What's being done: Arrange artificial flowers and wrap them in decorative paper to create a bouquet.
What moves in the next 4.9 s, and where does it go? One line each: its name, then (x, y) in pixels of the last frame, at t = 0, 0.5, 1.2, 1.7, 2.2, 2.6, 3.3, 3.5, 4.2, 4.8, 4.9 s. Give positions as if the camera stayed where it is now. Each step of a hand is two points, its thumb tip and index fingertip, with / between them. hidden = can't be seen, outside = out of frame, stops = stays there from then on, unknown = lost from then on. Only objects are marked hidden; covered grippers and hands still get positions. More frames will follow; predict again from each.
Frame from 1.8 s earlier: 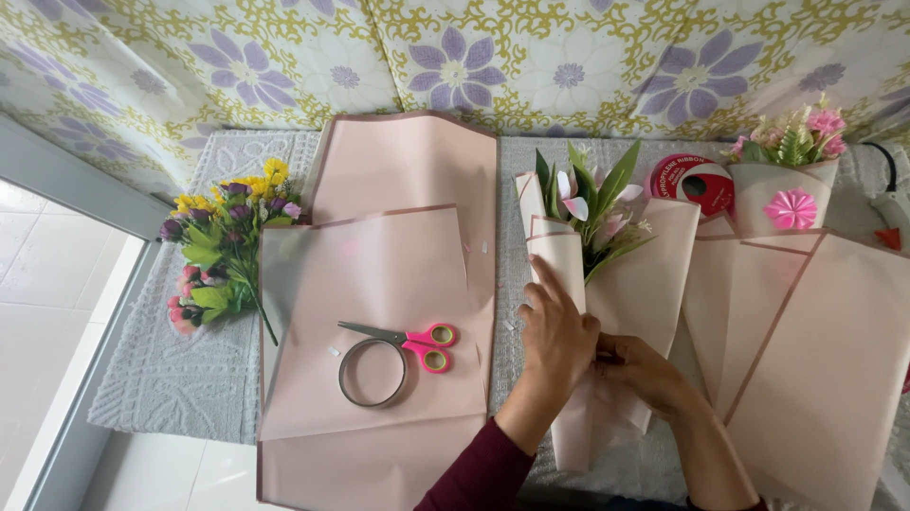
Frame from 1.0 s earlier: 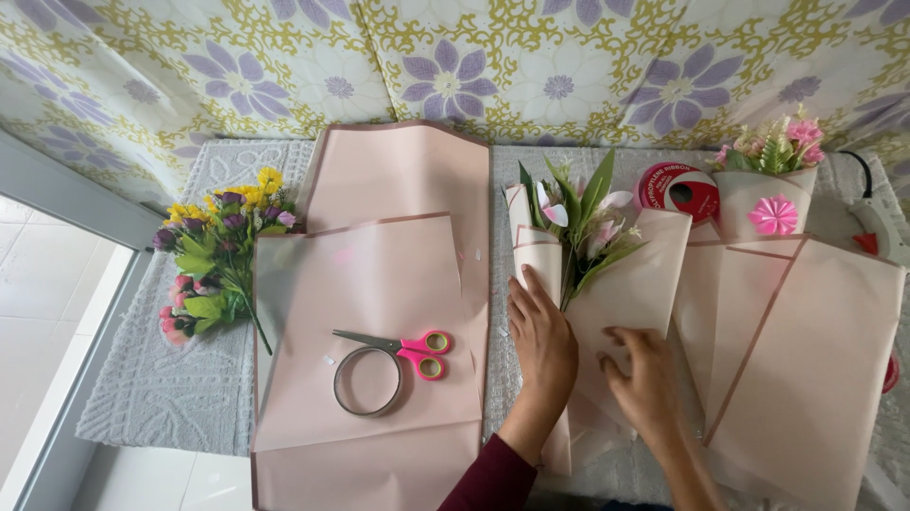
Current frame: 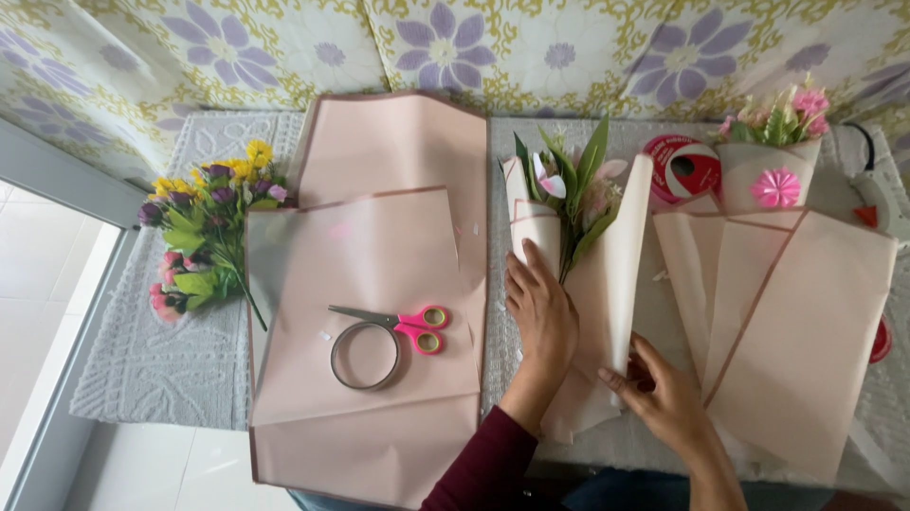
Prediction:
pink artificial lily bunch: (572, 196) (589, 187) (577, 177) (583, 174) (576, 186) (576, 186) (526, 187) (551, 195) (555, 195) (559, 207) (558, 203)
layered pink wrapping paper: (590, 298) (576, 290) (568, 293) (576, 290) (596, 302) (593, 296) (571, 305) (579, 296) (581, 300) (579, 316) (578, 316)
left hand: (546, 298)/(523, 245) (583, 295)/(569, 300) (560, 298)/(548, 310) (569, 302)/(556, 311) (585, 303)/(564, 286) (540, 310)/(515, 256) (528, 313)/(550, 267) (593, 365)/(577, 299) (611, 400)/(579, 310) (538, 342)/(523, 317) (530, 336)/(530, 320)
right hand: (602, 374)/(616, 333) (573, 360)/(585, 346) (628, 325)/(614, 334) (635, 346)/(643, 343) (610, 281)/(647, 266) (614, 294)/(663, 281) (611, 307)/(667, 275) (613, 311)/(664, 262) (635, 308)/(630, 282) (615, 368)/(654, 344) (612, 374)/(657, 342)

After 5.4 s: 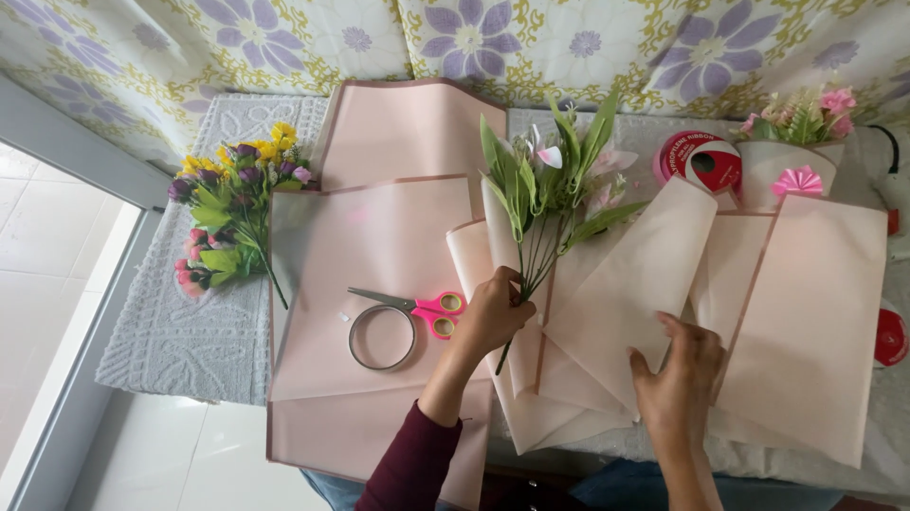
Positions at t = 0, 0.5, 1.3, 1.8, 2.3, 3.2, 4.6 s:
pink artificial lily bunch: (555, 185) (548, 185) (548, 173) (559, 178) (564, 175) (579, 227) (575, 229)
layered pink wrapping paper: (583, 309) (573, 290) (575, 294) (575, 299) (576, 294) (577, 310) (587, 320)
left hand: (524, 307)/(520, 288) (526, 311)/(517, 289) (532, 297)/(528, 281) (549, 306)/(540, 285) (557, 305)/(548, 282) (576, 362)/(569, 341) (567, 361)/(564, 300)
right hand: (633, 352)/(660, 316) (542, 327)/(538, 324) (552, 349)/(546, 326) (541, 354)/(538, 360) (605, 350)/(596, 335) (631, 337)/(659, 340) (659, 368)/(656, 358)

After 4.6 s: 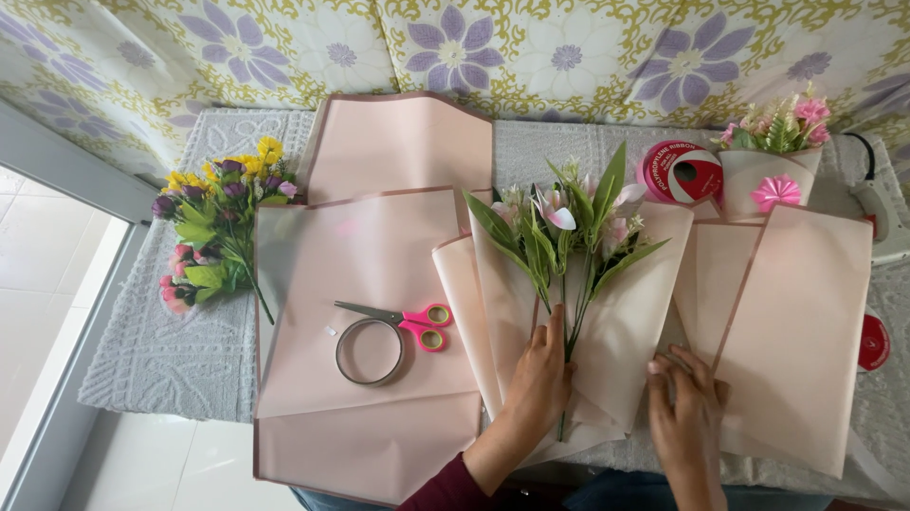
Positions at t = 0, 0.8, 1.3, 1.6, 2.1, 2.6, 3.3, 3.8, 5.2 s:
pink artificial lily bunch: (569, 234) (571, 235) (570, 235) (568, 234) (560, 233) (552, 236) (538, 234) (548, 231) (559, 209)
layered pink wrapping paper: (580, 324) (580, 324) (580, 324) (579, 325) (557, 322) (552, 325) (536, 329) (543, 329) (554, 325)
left hand: (563, 365)/(559, 305) (565, 365)/(561, 306) (570, 367)/(561, 306) (567, 354)/(560, 307) (565, 338)/(568, 310) (543, 344)/(552, 355) (514, 385)/(480, 345) (557, 389)/(558, 366) (560, 307)/(578, 309)
right hand: (654, 371)/(651, 361) (692, 397)/(712, 382) (644, 386)/(666, 363) (601, 388)/(622, 372) (539, 399)/(562, 352) (542, 387)/(557, 344) (544, 374)/(543, 340) (550, 350)/(554, 367) (568, 356)/(571, 346)

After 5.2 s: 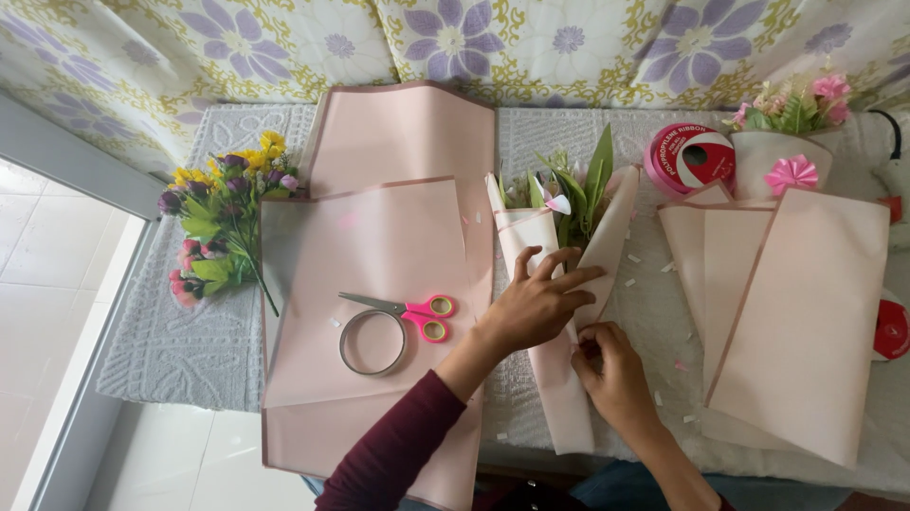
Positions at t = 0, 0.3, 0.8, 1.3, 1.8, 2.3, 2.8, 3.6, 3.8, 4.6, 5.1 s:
pink artificial lily bunch: (566, 202) (565, 201) (561, 200) (560, 188) (572, 189) (579, 186) (559, 191) (564, 198) (564, 188) (580, 200) (646, 195)
layered pink wrapping paper: (562, 319) (560, 329) (559, 322) (560, 314) (563, 311) (564, 313) (562, 312) (567, 308) (572, 300) (579, 306) (596, 322)
left hand: (567, 302)/(586, 304) (572, 308)/(571, 300) (573, 289)/(582, 287) (580, 242)/(563, 255) (563, 248)/(561, 252) (590, 224)/(592, 211) (561, 254)/(567, 245) (592, 336)/(551, 280) (604, 326)/(563, 271) (567, 317)/(518, 281) (598, 374)/(560, 287)
right hand: (576, 351)/(579, 341) (579, 351)/(583, 342) (572, 357)/(575, 336) (572, 349)/(575, 361) (575, 353)/(577, 360) (574, 356)/(575, 366) (576, 364)/(579, 366) (588, 361)/(606, 326) (603, 352)/(609, 311) (595, 351)/(612, 330) (605, 392)/(626, 375)

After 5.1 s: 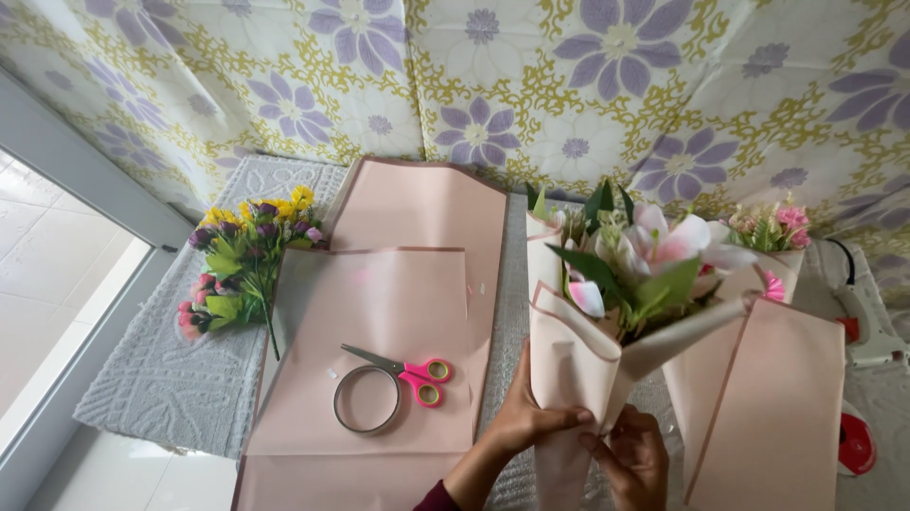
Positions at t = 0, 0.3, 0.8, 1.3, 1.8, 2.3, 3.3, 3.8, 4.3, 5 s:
pink artificial lily bunch: (634, 261) (658, 234) (665, 261) (662, 297) (624, 217) (587, 253) (592, 252) (583, 283) stops
layered pink wrapping paper: (586, 369) (592, 353) (557, 285) (573, 322) (595, 321) (580, 338) (577, 339) (565, 355) stops
pink-handled scissors: (404, 372) (404, 372) (404, 372) (404, 372) (404, 372) (404, 372) (404, 372) (404, 372) (443, 350) (520, 346)
roll of clear tape: (367, 399) (367, 399) (367, 399) (367, 399) (367, 399) (367, 399) (367, 399) (367, 399) (408, 379) (452, 389)
left hand: (586, 414)/(556, 335) (593, 381)/(590, 330) (586, 334)/(585, 296) (599, 350)/(596, 296) (599, 360)/(590, 307) (599, 376)/(532, 308) (593, 381)/(548, 300) (478, 379)/(449, 330) (433, 419)/(382, 351) (482, 411)/(459, 337)
right hand: (590, 440)/(610, 425) (602, 393)/(619, 377) (754, 342)/(772, 297) (710, 331)/(689, 251) (690, 311)/(683, 274) (594, 343)/(612, 324) (602, 336)/(619, 320) (553, 352)/(574, 335) (471, 376)/(472, 350) (514, 382)/(506, 332)

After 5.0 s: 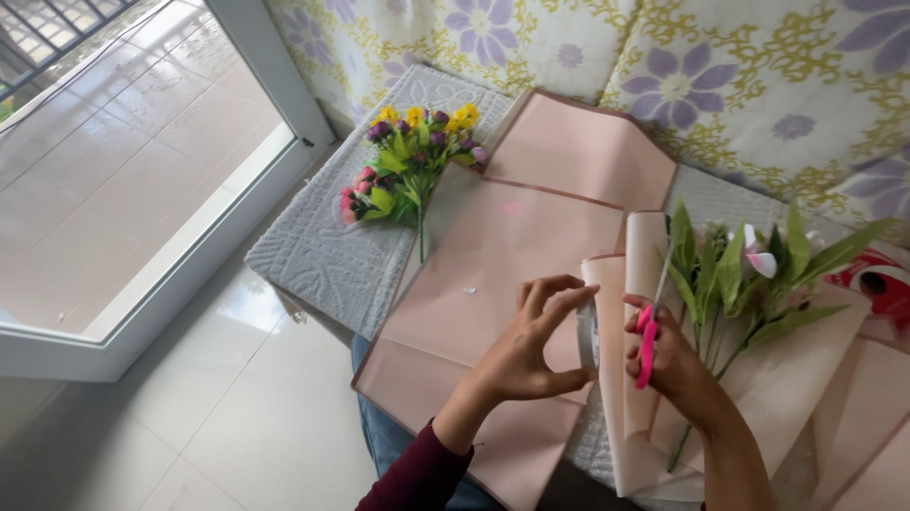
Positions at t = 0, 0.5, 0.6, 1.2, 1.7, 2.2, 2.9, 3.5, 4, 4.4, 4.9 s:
pink-handled scissors: (651, 319) (766, 399) (778, 410) (797, 433) (790, 430) (785, 432) (796, 437) (798, 439) (790, 440) (735, 403) (778, 434)
roll of clear tape: (587, 338) (720, 371) (731, 380) (752, 399) (743, 397) (746, 399) (756, 402) (767, 404) (747, 408) (711, 397) (719, 412)
left hand: (597, 371)/(597, 289) (712, 418)/(724, 369) (716, 421)/(720, 379) (716, 418)/(731, 380) (706, 426)/(702, 410) (696, 412)/(703, 412) (703, 420)/(718, 404) (725, 431)/(736, 399) (703, 380)/(710, 387) (719, 383)/(720, 387) (692, 389)/(706, 389)
right hand: (623, 354)/(623, 301) (683, 409)/(675, 372) (686, 417)/(706, 351) (702, 423)/(773, 396) (696, 428)/(765, 387) (692, 422)/(748, 400) (698, 434)/(743, 403) (704, 424)/(775, 406) (688, 422)/(774, 410) (668, 415)/(702, 397) (702, 407)/(744, 404)

